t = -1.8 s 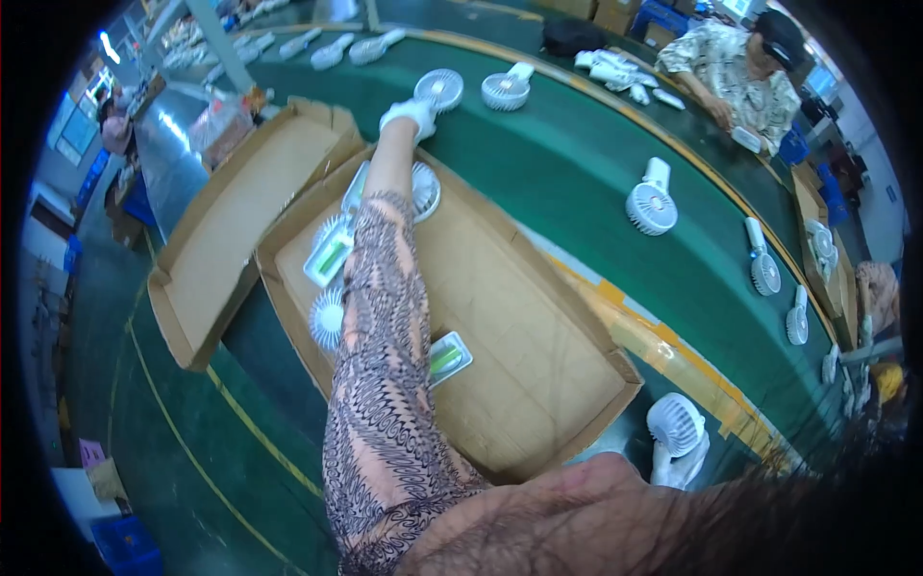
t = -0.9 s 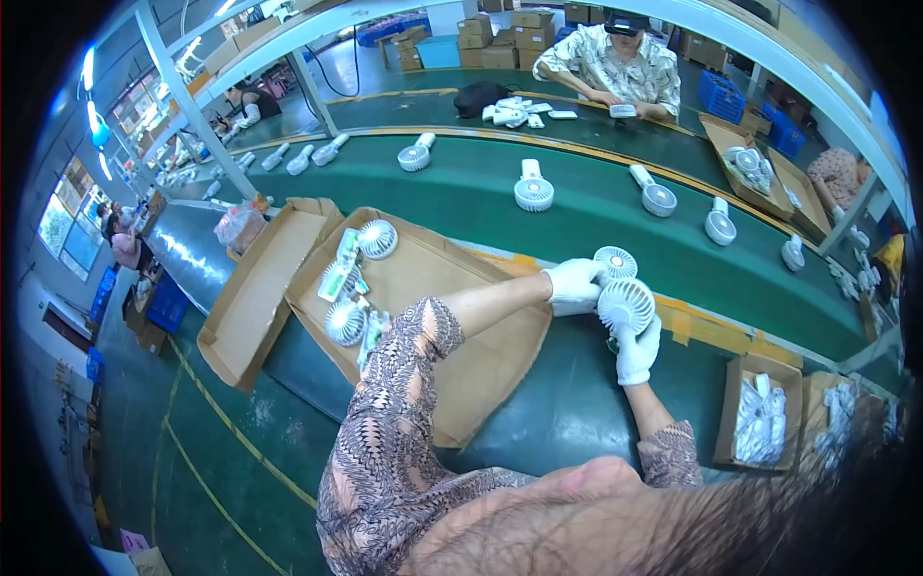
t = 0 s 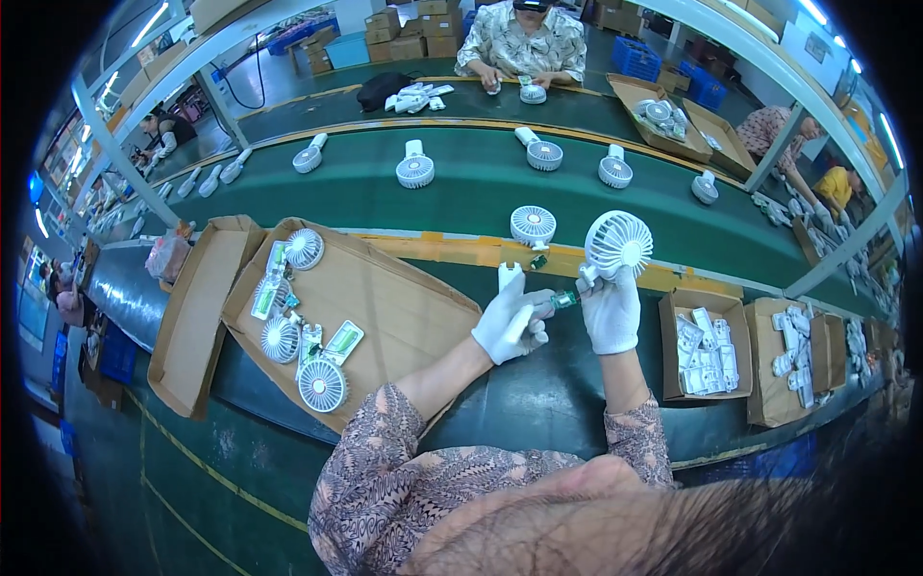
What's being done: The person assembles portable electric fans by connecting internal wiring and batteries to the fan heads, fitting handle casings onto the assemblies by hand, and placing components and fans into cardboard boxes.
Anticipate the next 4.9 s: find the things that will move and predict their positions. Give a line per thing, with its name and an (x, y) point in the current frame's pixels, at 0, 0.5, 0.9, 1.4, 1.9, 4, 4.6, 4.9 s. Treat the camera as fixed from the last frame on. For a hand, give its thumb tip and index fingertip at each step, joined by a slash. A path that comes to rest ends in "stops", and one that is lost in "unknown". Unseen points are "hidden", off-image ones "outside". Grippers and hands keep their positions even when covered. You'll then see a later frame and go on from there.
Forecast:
white handheld fan: (609, 255) (609, 264) (574, 271) (560, 275) (527, 267) (554, 292) (551, 290) (558, 293)
left hand: (517, 275)/(550, 294) (560, 319)/(582, 341) (543, 311)/(552, 295) (555, 301)/(562, 308) (530, 273)/(541, 290) (541, 280)/(569, 298) (538, 279)/(567, 301) (544, 284)/(572, 303)
right hand: (627, 267)/(609, 250) (627, 269)/(610, 252) (596, 279)/(575, 259) (574, 282)/(564, 265) (566, 309)/(570, 264) (561, 321)/(553, 313) (570, 311)/(563, 300) (565, 318)/(558, 309)

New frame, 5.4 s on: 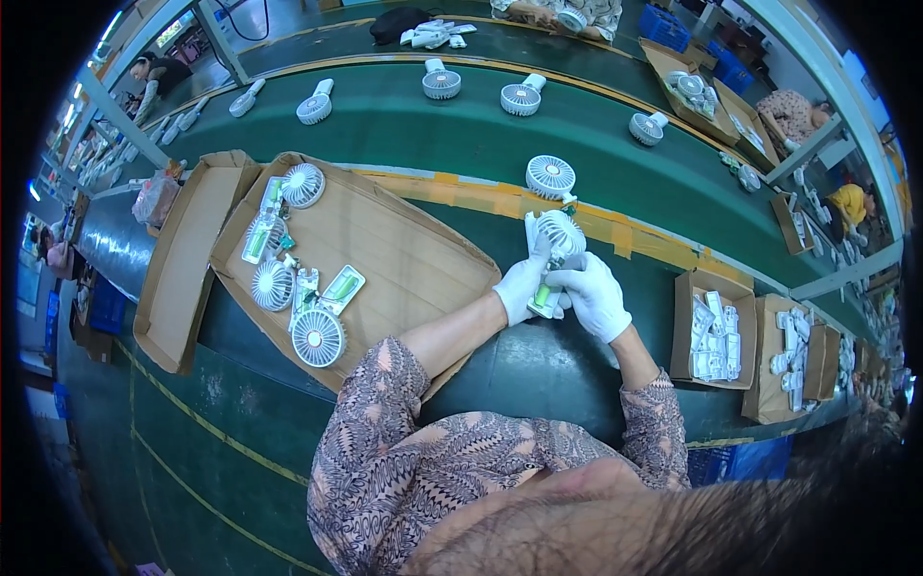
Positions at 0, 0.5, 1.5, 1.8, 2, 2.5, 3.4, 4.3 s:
white handheld fan: (555, 248) (551, 245) (530, 247) (529, 241) (531, 240) (524, 241) (540, 239) (553, 242)
white plastic handle cover: hidden hidden (651, 263) (576, 269) (573, 270) (561, 279) (567, 285) (578, 302)
left hand: (541, 236)/(570, 258) (550, 252)/(565, 266) (563, 260)/(567, 256) (561, 256)/(567, 253) (557, 258)/(564, 253) (537, 232)/(563, 244) (577, 266)/(581, 256) (573, 267)/(592, 269)
right hand: (563, 290)/(555, 281) (608, 292)/(602, 273) (654, 273)/(657, 262) (576, 288)/(574, 268) (579, 292)/(576, 270) (553, 299)/(576, 272) (583, 286)/(563, 283) (597, 304)/(562, 296)

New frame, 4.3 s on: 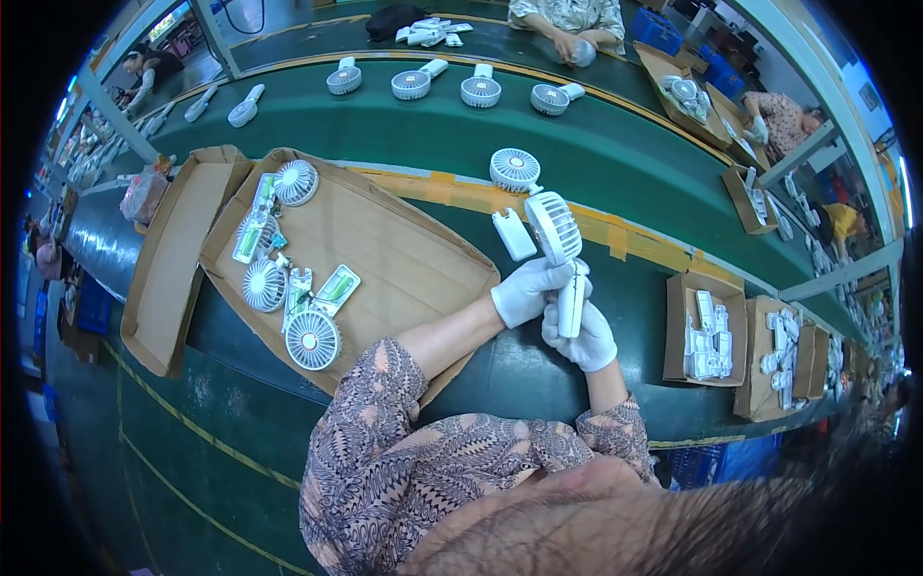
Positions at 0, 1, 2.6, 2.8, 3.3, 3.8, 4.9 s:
white handheld fan: (558, 245) (563, 260) (521, 91) stops
white handheld fan: (316, 334) (316, 334) (316, 334) (316, 334) (321, 294) (619, 218) (642, 246)
white plastic handle cover: (573, 302) (554, 309) hidden hidden hidden hidden hidden
left hand: (568, 268)/(586, 269) (547, 237)/(559, 249) (526, 246)/(538, 245) (594, 300)/(593, 294) (586, 271)/(588, 278) (554, 236)/(606, 271) (536, 222)/(586, 252)
right hand: (591, 304)/(556, 296) (546, 318)/(534, 316) (405, 266)/(389, 246) (356, 302)/(321, 285) (327, 303)/(316, 276) (663, 212)/(611, 187) (677, 247)/(655, 224)

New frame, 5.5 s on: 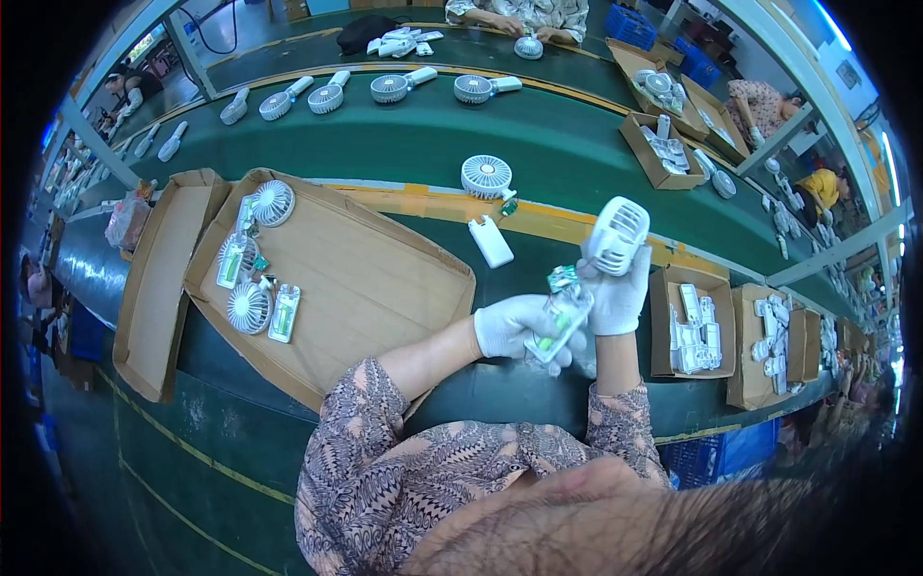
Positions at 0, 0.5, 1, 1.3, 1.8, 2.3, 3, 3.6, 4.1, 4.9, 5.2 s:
white handheld fan: (609, 249) (591, 255) (601, 264) (582, 267) (533, 240) (542, 243) (535, 245) (531, 253) (536, 261) (534, 257) (527, 259)
left hand: (554, 327)/(584, 321) (563, 298)/(564, 281) (577, 298)/(577, 301) (575, 294)/(572, 305) (533, 242)/(545, 257) (543, 256)/(554, 258) (541, 263)/(548, 268) (533, 253)/(548, 267) (531, 253)/(548, 259) (544, 265)/(553, 268) (541, 271)/(546, 273)
right hand: (652, 247)/(620, 221) (627, 257)/(619, 226) (632, 255)/(630, 227) (611, 252)/(606, 226) (558, 292)/(558, 251) (555, 296)/(544, 281) (555, 272)/(557, 253) (554, 275)/(548, 260) (546, 283)/(537, 274) (558, 260)/(562, 241) (533, 166)/(552, 140)

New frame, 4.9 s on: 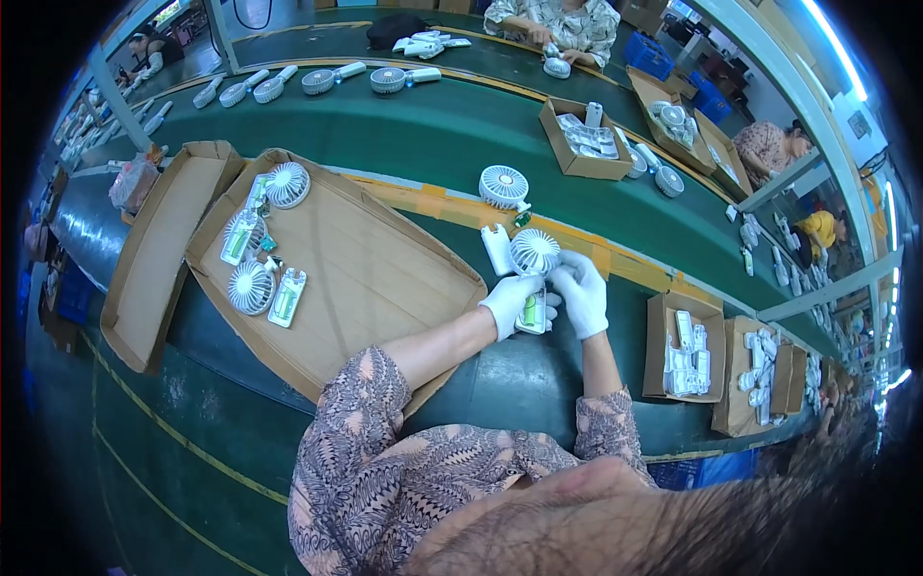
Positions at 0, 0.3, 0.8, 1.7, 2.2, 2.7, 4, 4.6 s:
white handheld fan: (534, 266) (529, 269) (528, 269) (524, 267) (525, 260) (522, 260) stops
small cardboard box: (584, 141) (584, 141) (550, 151) (732, 325) (793, 411) (776, 476) hidden hidden
pile of white handle covers: (588, 137) (588, 137) (554, 150) (657, 279) (696, 348) stops
left hand: (541, 278)/(549, 282) (538, 284)/(542, 286) (538, 282)/(542, 284) (528, 277)/(535, 280) (526, 268)/(534, 276) (520, 265)/(527, 272) (520, 268)/(528, 274) (522, 257)/(528, 262)
right hand: (555, 273)/(561, 256) (539, 182)/(559, 159) (550, 191)/(556, 181) (710, 363)/(715, 345) (727, 426)/(738, 423) (792, 495)/(796, 510) (669, 370)/(680, 350) (699, 335)/(705, 326)

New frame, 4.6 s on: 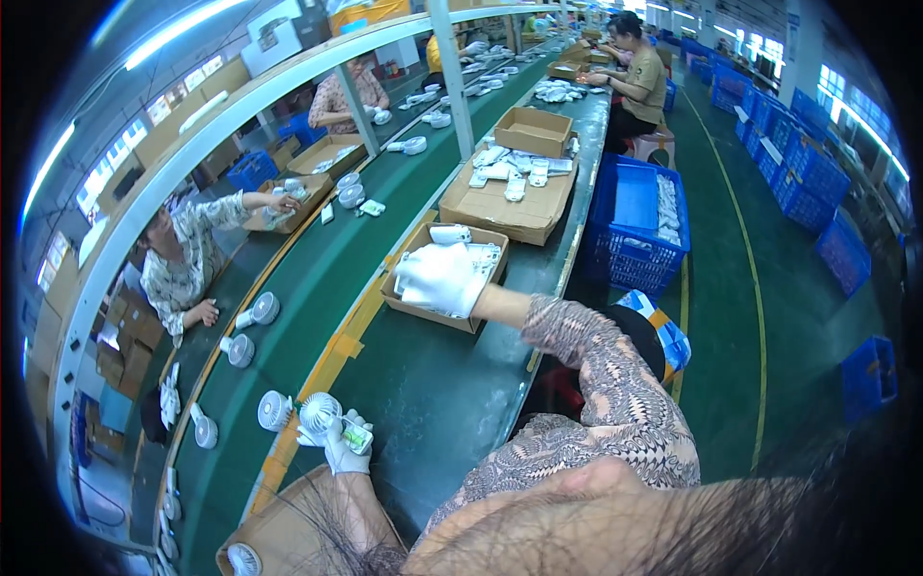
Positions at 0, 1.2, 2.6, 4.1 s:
white handheld fan: (329, 419) (338, 409) (336, 410) (341, 398)
left hand: (331, 418)/(340, 411) (334, 410)/(350, 400) (343, 402)/(347, 390) (357, 386)/(361, 380)
right hand: (413, 283)/(405, 276) (377, 419)/(363, 393) (368, 402)/(357, 382) (383, 408)/(365, 391)

